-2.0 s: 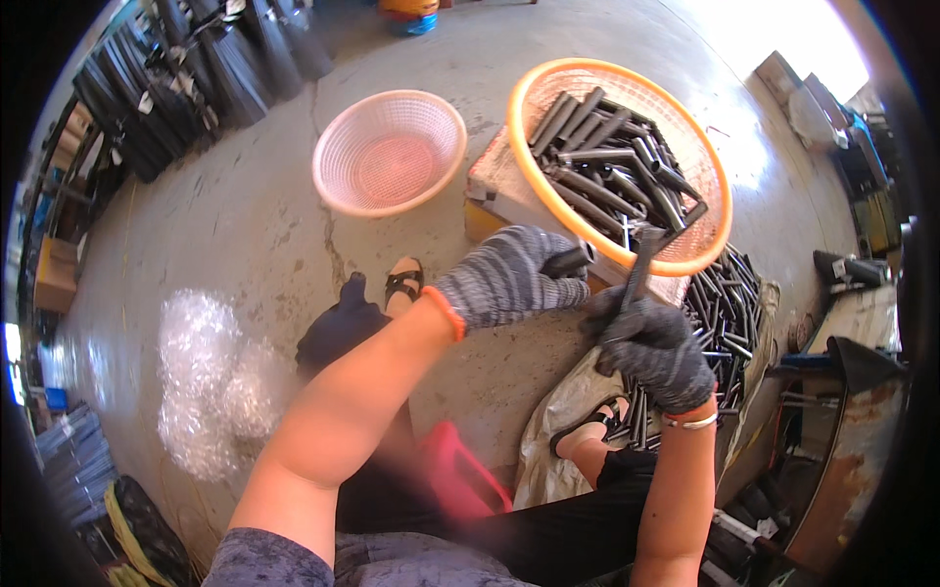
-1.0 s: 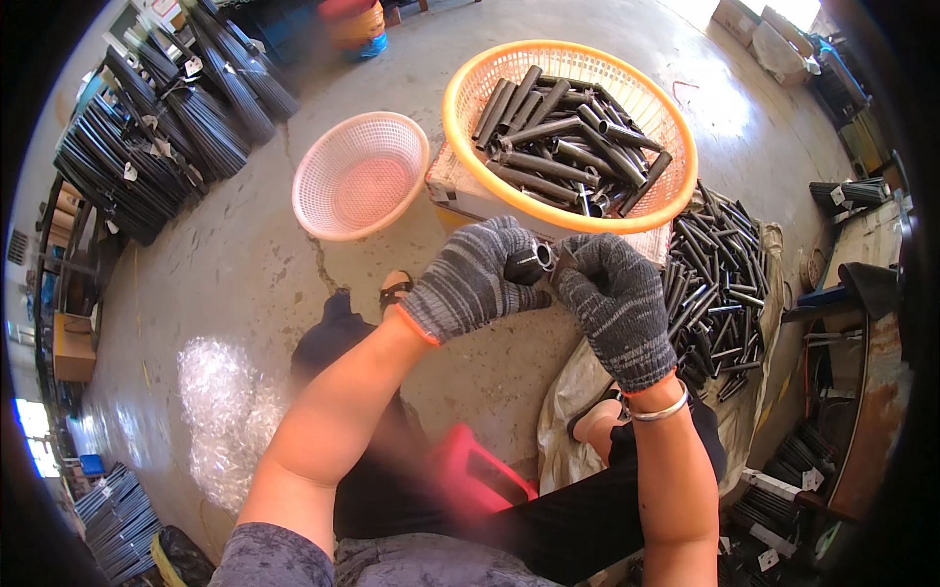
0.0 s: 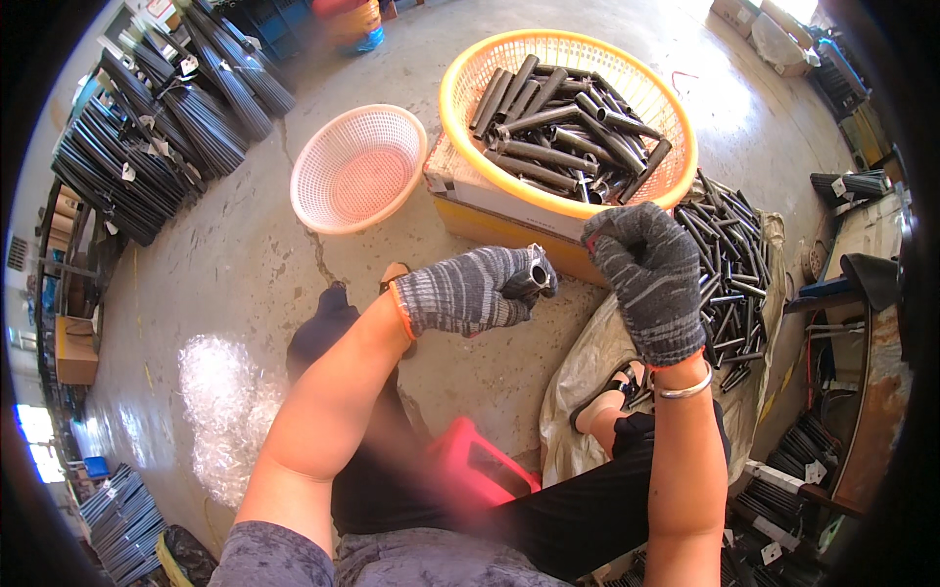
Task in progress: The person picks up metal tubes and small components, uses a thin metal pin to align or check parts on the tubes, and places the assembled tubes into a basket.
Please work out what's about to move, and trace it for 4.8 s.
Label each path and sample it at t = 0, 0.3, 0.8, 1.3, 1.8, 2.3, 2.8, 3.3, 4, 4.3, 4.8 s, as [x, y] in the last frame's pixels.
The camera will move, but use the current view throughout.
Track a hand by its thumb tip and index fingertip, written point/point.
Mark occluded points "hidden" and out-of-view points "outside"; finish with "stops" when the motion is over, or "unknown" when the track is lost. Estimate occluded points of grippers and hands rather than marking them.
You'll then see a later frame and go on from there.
pair of black metal tubes: [530, 276] [533, 272] [524, 269] [496, 291] [528, 258] [531, 267] [536, 284] [532, 299] [529, 323] [528, 319] [516, 300]
small flat metal blade: [559, 255] [555, 257] [549, 261] [554, 260] [559, 260] [564, 259] [568, 255] hidden hidden hidden [614, 288]
left hand: [528, 314]/[549, 297] [525, 292]/[552, 272] [530, 286]/[531, 248] [533, 284]/[555, 249] [540, 290]/[540, 255] [537, 292]/[535, 263] [528, 309]/[562, 282] [524, 331]/[564, 303] [523, 354]/[550, 338] [526, 354]/[527, 340] [513, 333]/[534, 316]
right hand: [600, 237]/[603, 234] [590, 273]/[589, 259] [552, 293]/[556, 278] [573, 277]/[572, 254] [569, 282]/[571, 256] [568, 273]/[567, 266] [592, 251]/[595, 244] [641, 232]/[647, 224] [601, 276]/[608, 265] [567, 299]/[557, 289] [629, 290]/[631, 280]

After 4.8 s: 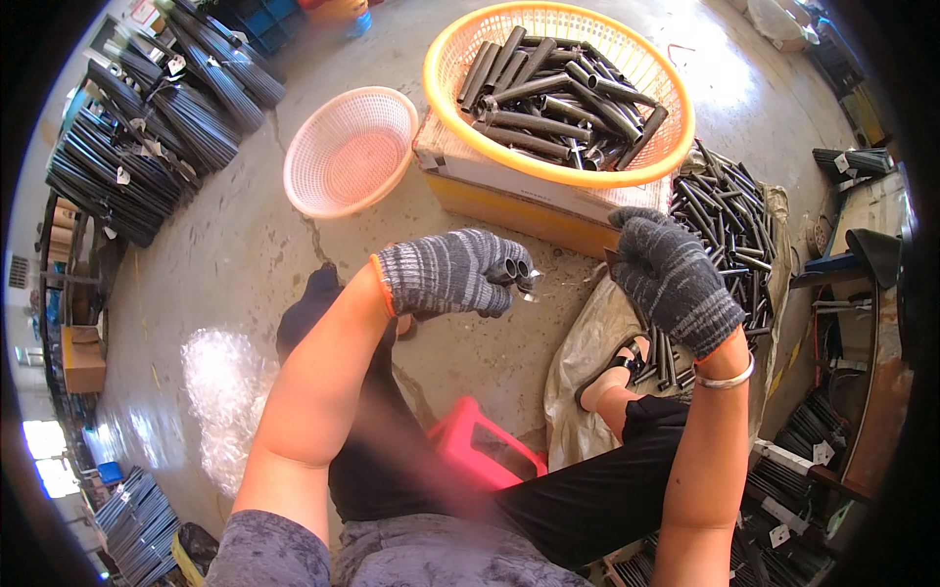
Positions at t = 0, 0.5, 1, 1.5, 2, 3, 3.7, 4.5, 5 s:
pair of black metal tubes: [508, 273] [497, 249] [489, 259] [466, 253] [470, 258] [493, 224] [461, 248] [443, 234] [471, 214]
small flat metal blade: [611, 257] [571, 255] [531, 253] [554, 243] [556, 240] hidden [546, 246] [562, 254] [582, 251]
left hand: [506, 308]/[528, 289] [514, 280]/[514, 273] [509, 271]/[512, 257] [515, 243]/[535, 210] [524, 261]/[532, 243] [518, 238]/[527, 196] [508, 215]/[516, 202] [475, 193]/[486, 175] [506, 234]/[519, 204]
right hand: [627, 259]/[629, 248] [612, 256]/[613, 237] [527, 265]/[529, 260] [555, 248]/[557, 244] [559, 250]/[559, 238] [545, 292]/[539, 264] [548, 249]/[549, 242] [568, 260]/[575, 247] [573, 310]/[567, 305]

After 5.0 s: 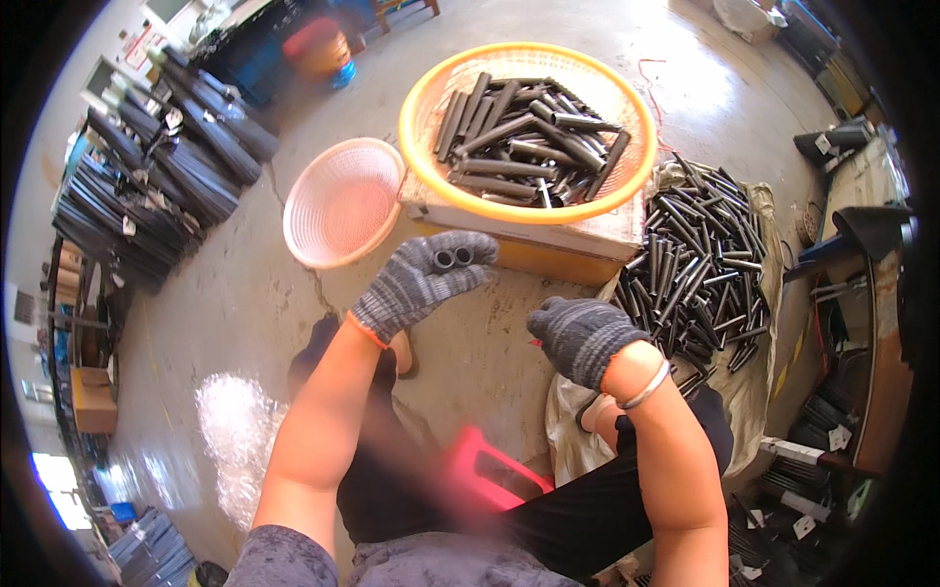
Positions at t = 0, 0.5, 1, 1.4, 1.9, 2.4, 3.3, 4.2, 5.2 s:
pair of black metal tubes: [452, 258] [510, 132] [567, 157] stops
pair of black metal tubes: hidden hidden hidden hidden hidden hidden hidden [644, 372] [501, 436]
small flat metal blade: [548, 284] [565, 279] [589, 272] [575, 261] [538, 293] hidden hidden hidden hidden
left hand: [479, 275]/[490, 247] [493, 55]/[496, 39] [461, 189]/[465, 172] [524, 269]/[531, 257] [486, 308]/[488, 290] [399, 326]/[403, 306] [316, 305]/[321, 296] [341, 311]/[344, 300] [423, 437]/[441, 375]
right hand: [551, 338]/[546, 333] [545, 334]/[538, 329] [596, 271]/[583, 265] [586, 253]/[562, 242] [547, 297]/[530, 287] [497, 260]/[504, 248] [652, 255]/[642, 251] [624, 388]/[626, 388] [514, 512]/[509, 507]

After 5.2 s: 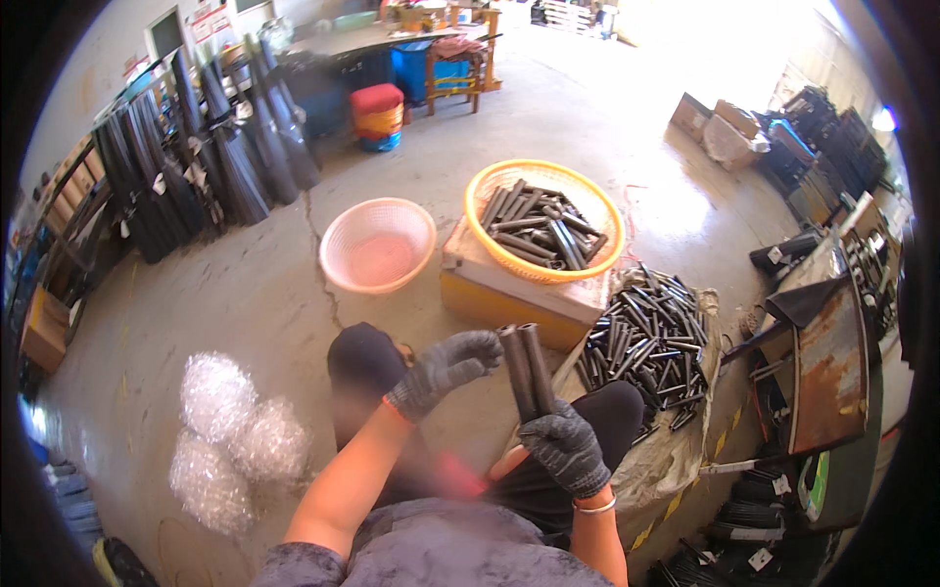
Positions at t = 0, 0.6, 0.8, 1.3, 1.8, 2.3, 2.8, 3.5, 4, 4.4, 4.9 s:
pair of black metal tubes: [529, 374] [477, 350] [478, 356] [486, 358] [489, 362] [500, 363] [499, 372] [486, 361] [494, 354] [501, 361] [506, 388]
left hand: [483, 367]/[492, 338] [491, 363]/[499, 339] [488, 368]/[495, 342] [497, 372]/[498, 347] [491, 366]/[501, 348] [505, 364]/[510, 343] [500, 383]/[515, 368] [493, 374]/[501, 351] [488, 362]/[492, 329] [495, 366]/[504, 338] [512, 403]/[528, 377]
right hand: [531, 438]/[529, 431] [549, 381]/[548, 367] [534, 362]/[536, 344] [519, 358]/[520, 350] [520, 361]/[519, 349] [527, 360]/[528, 348] [544, 346]/[549, 338] [556, 365]/[559, 355] [515, 371]/[516, 362] [526, 363]/[526, 355] [574, 344]/[574, 335]

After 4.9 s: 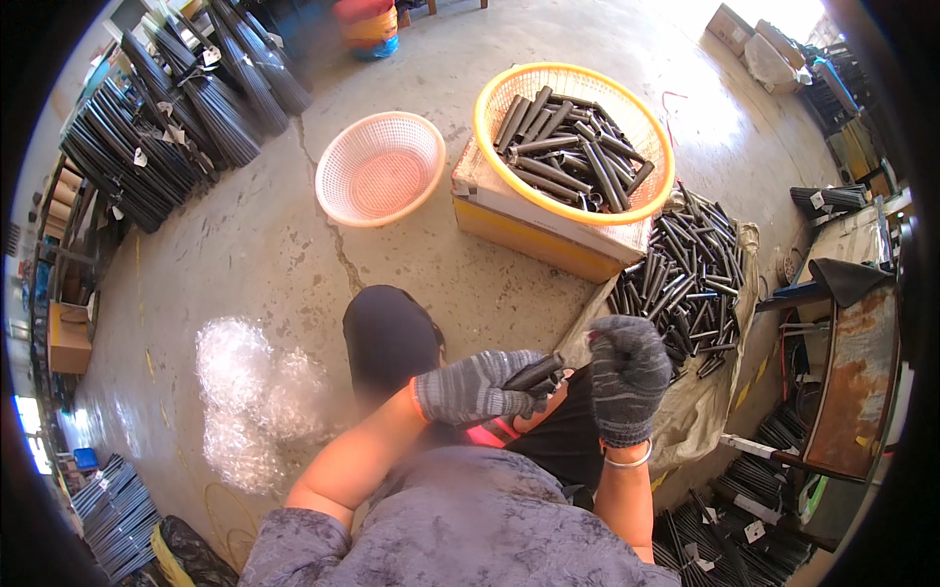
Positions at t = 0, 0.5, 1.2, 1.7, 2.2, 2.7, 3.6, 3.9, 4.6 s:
pair of black metal tubes: [526, 382] [481, 378] [474, 382] [479, 378] [476, 377] [473, 390] [461, 385] [480, 382] [507, 387]
small flat metal blade: hidden hidden [540, 362] [552, 370] [541, 404] [539, 361] [547, 349] [549, 345] [581, 302]
left hand: [531, 405]/[553, 366] [502, 395]/[517, 372] [496, 400]/[517, 335] [492, 399]/[516, 336] [499, 401]/[515, 334] [483, 409]/[521, 347] [475, 375]/[492, 352] [499, 390]/[512, 370] [518, 405]/[531, 388]
right hand: [612, 336]/[613, 330] [582, 369]/[582, 358] [546, 365]/[543, 355] [564, 370]/[556, 350] [552, 404]/[545, 401] [541, 374]/[547, 352] [559, 361]/[563, 354] [552, 352]/[558, 347] [581, 310]/[583, 312]

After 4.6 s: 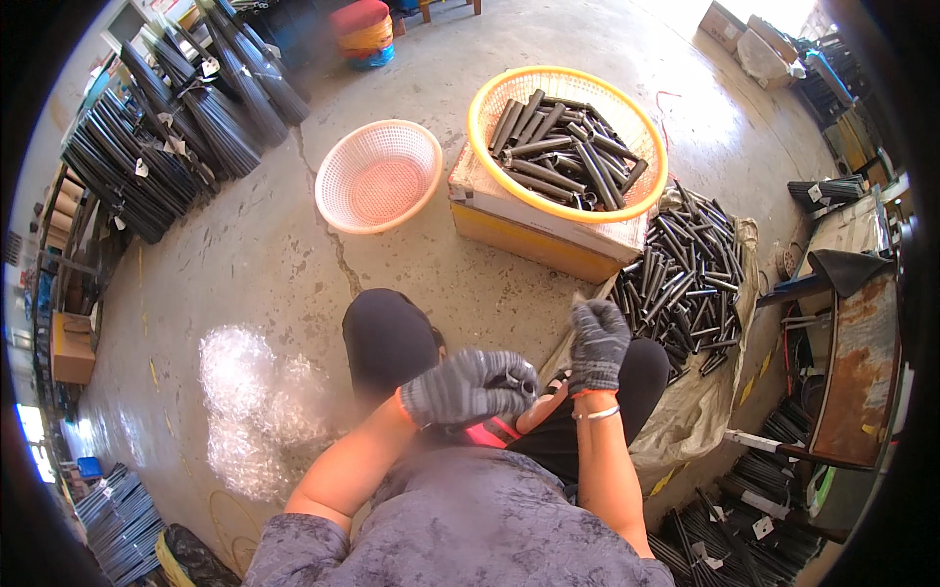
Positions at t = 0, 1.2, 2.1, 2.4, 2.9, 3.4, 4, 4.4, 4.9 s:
pair of black metal tubes: [505, 384] [481, 380] [474, 382] [551, 233] hidden hidden hidden hidden hidden
small flat metal blade: [579, 301] [574, 323] hidden hidden hidden hidden hidden hidden hidden
left hand: [516, 402]/[529, 385] [500, 391]/[517, 363] [485, 341]/[489, 323] [522, 181]/[506, 161] [516, 297]/[519, 281] [553, 343]/[557, 334] [476, 345]/[476, 304] [380, 267]/[379, 241] [349, 265]/[350, 245]
right hand: [578, 309]/[581, 310] [570, 339]/[575, 335] [598, 335]/[604, 338] [577, 360]/[581, 359] [620, 354]/[615, 349] [587, 369]/[574, 359] [702, 412]/[707, 410] [617, 415]/[618, 413] [624, 370]/[633, 369]

